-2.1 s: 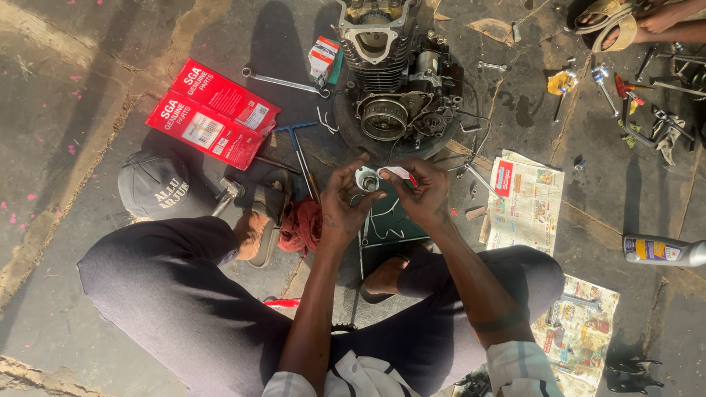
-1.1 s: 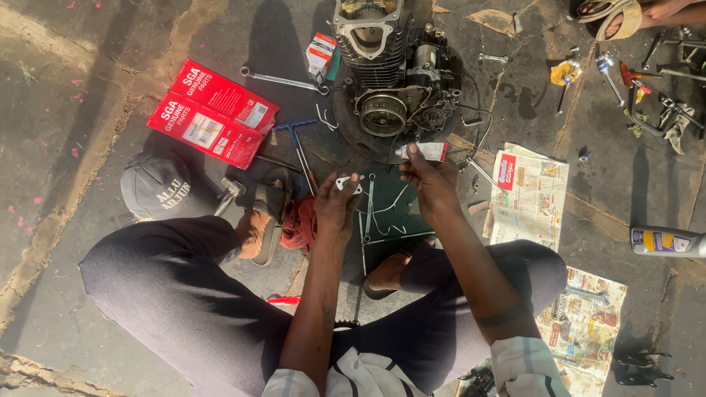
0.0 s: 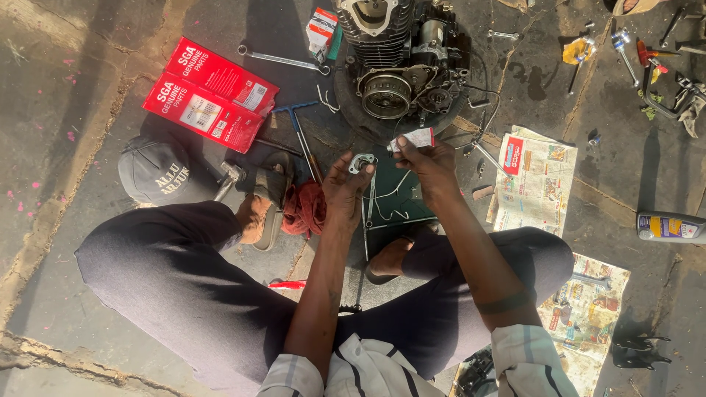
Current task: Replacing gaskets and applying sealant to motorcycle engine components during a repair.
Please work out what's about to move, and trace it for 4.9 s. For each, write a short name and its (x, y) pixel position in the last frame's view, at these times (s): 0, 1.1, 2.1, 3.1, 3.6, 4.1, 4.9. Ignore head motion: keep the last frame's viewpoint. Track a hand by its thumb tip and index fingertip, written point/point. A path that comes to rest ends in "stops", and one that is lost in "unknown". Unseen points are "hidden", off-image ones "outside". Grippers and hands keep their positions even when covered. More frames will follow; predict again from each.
silver metal flanged engine part: (362, 164) (370, 166) (369, 161) (365, 162) (364, 162) (352, 158) (329, 156)
small red and white sealant tube: (414, 140) (391, 156) (396, 149) (394, 153) (391, 156) (392, 157) hidden
left hand: (369, 170)/(354, 154) (381, 177)/(365, 156) (372, 175)/(364, 155) (365, 173)/(360, 160) (365, 172)/(360, 159) (350, 168)/(347, 160) (330, 158)/(326, 159)
right hand: (402, 140)/(400, 144) (381, 157)/(382, 146) (383, 151)/(386, 144) (382, 153)/(385, 147) (379, 154)/(383, 147) (386, 159)/(391, 156) (378, 164)/(381, 168)

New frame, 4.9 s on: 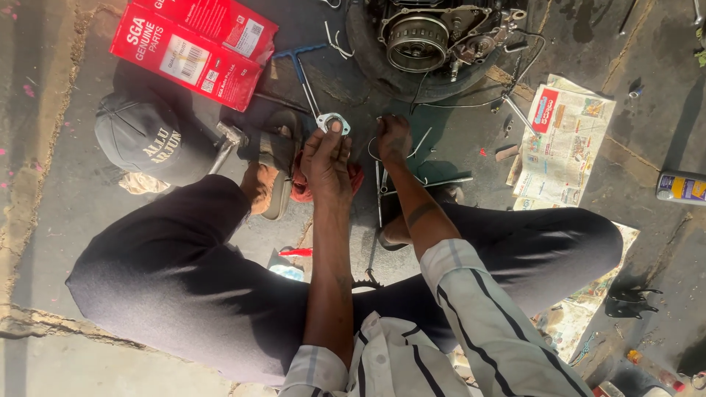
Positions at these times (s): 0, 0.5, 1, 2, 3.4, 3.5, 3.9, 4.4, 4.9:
silver metal flanged engine part: (333, 124) (370, 125) (403, 154) (407, 165) (398, 142) stops
left hand: (335, 127)/(328, 126) (376, 144)/(357, 113) (407, 179)/(398, 127) (409, 181)/(403, 141) (401, 157)/(381, 136) (402, 157)/(383, 138) (402, 154)/(383, 139) (404, 155)/(382, 122) (411, 162)/(388, 115)
right hand: (383, 117)/(386, 122) (383, 106)/(378, 98) (437, 148)/(424, 127) (415, 199)/(407, 151) (422, 140)/(418, 131) (428, 140)/(418, 133) (439, 137)/(426, 133) (446, 131)/(432, 127) (422, 151)/(411, 135)

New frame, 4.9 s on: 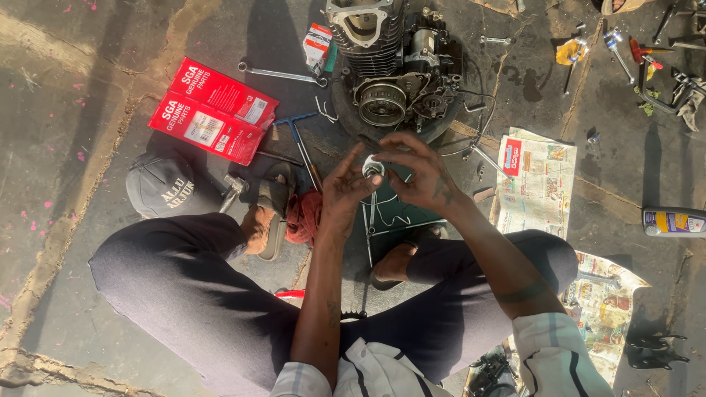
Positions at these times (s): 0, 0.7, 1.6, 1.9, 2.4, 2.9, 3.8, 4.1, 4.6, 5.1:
silver metal flanged engine part: (373, 169) (375, 171) (347, 163) (344, 161) (344, 163) (349, 162) (351, 167) (367, 172) stops
left hand: (380, 180)/(362, 148) (383, 182)/(374, 156) (352, 167)/(338, 156) (346, 165)/(332, 159) (344, 166)/(330, 160) (357, 171)/(338, 158) (364, 178)/(342, 152) (382, 193)/(364, 159) (383, 200)/(370, 165) (373, 193)/(362, 162)
right hand: (390, 173)/(375, 157) (396, 193)/(378, 166) (371, 202)/(360, 165) (366, 196)/(353, 172) (376, 182)/(364, 168) (363, 190)/(361, 159) (394, 173)/(386, 159) (393, 193)/(371, 164) (404, 173)/(379, 153) (395, 182)/(373, 165)

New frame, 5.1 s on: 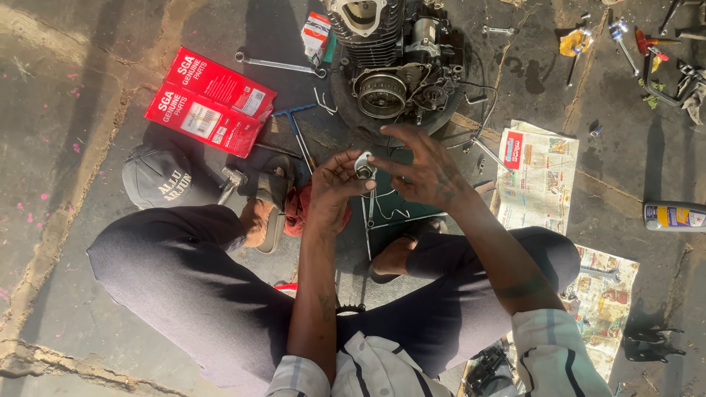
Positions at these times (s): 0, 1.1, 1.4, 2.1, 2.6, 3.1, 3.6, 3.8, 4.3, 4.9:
silver metal flanged engine part: (365, 167) (320, 163) (313, 167) (329, 148) (347, 150) (349, 143) (322, 135) (324, 136) (332, 137) (334, 139)
small red and white sealant tube: hidden hidden (332, 175) hidden hidden (365, 158) (347, 145) (349, 146) (354, 146) (356, 148)
red cloth rag: (299, 212) (299, 212) (299, 212) (299, 212) (350, 187) (343, 191) stops
left hand: (370, 185)/(359, 154) (330, 168)/(315, 159) (323, 165)/(312, 164) (322, 153)/(324, 151) (340, 153)/(342, 148) (335, 145)/(344, 143) (302, 142)/(322, 131) (304, 143)/(321, 135) (320, 143)/(328, 135) (321, 146)/(329, 141)
right hand: (393, 174)/(370, 156) (351, 193)/(350, 191) (382, 168)/(387, 170) (346, 165)/(347, 160) (409, 159)/(413, 157) (381, 154)/(384, 144) (365, 158)/(366, 148) (365, 156)/(363, 144) (368, 147)/(367, 161) (373, 143)/(367, 153)

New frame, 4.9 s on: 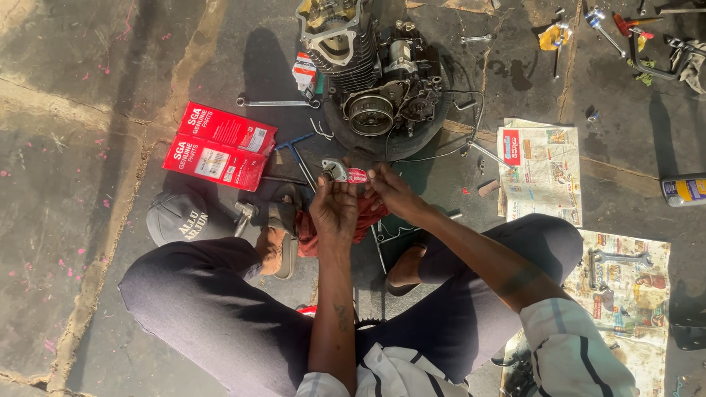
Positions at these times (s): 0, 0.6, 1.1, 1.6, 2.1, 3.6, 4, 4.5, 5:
silver metal flanged engine part: (334, 170) (337, 166) (331, 171) (440, 178) (457, 99) (399, 56) (400, 54) (400, 52) (398, 49)
small red and white sealant tube: (356, 175) (360, 170) (356, 190) hidden hidden (365, 169) stops
left hand: (322, 178)/(330, 172) (323, 176)/(331, 168) (309, 183)/(326, 184) (407, 177)/(430, 184) (432, 94)/(459, 106) (378, 147)/(369, 120) (372, 148)/(365, 121) stops
right hand: (372, 168)/(368, 178) (375, 165)/(373, 179) (370, 161)/(377, 171) (442, 198)/(439, 149) (462, 131)/(467, 76) (399, 76)/(396, 40) (399, 72)/(400, 39) (398, 62)/(400, 39) (397, 57)/(396, 39)

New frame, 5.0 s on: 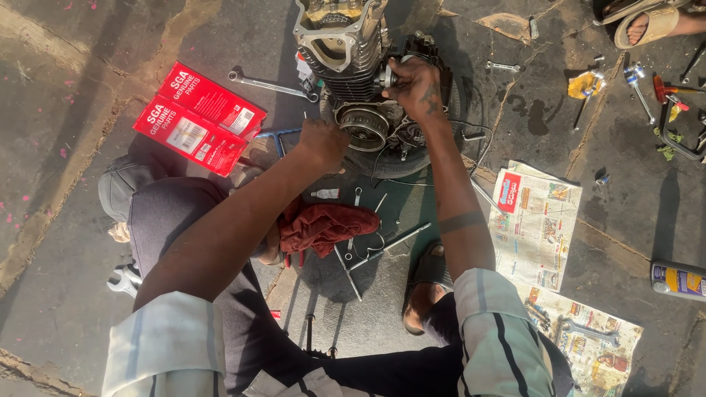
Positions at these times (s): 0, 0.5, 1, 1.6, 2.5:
silver metal flanged engine part: (387, 76) (381, 76) (398, 89) (400, 125) (398, 127)
left hand: (341, 171)/(340, 142) (343, 173)/(343, 142) (346, 164)/(349, 131) (387, 147)/(410, 107) (389, 150)/(403, 105)
right hand: (385, 84)/(386, 65) (380, 89)/(380, 59) (400, 100)/(404, 70) (412, 137)/(412, 105) (404, 140)/(405, 106)

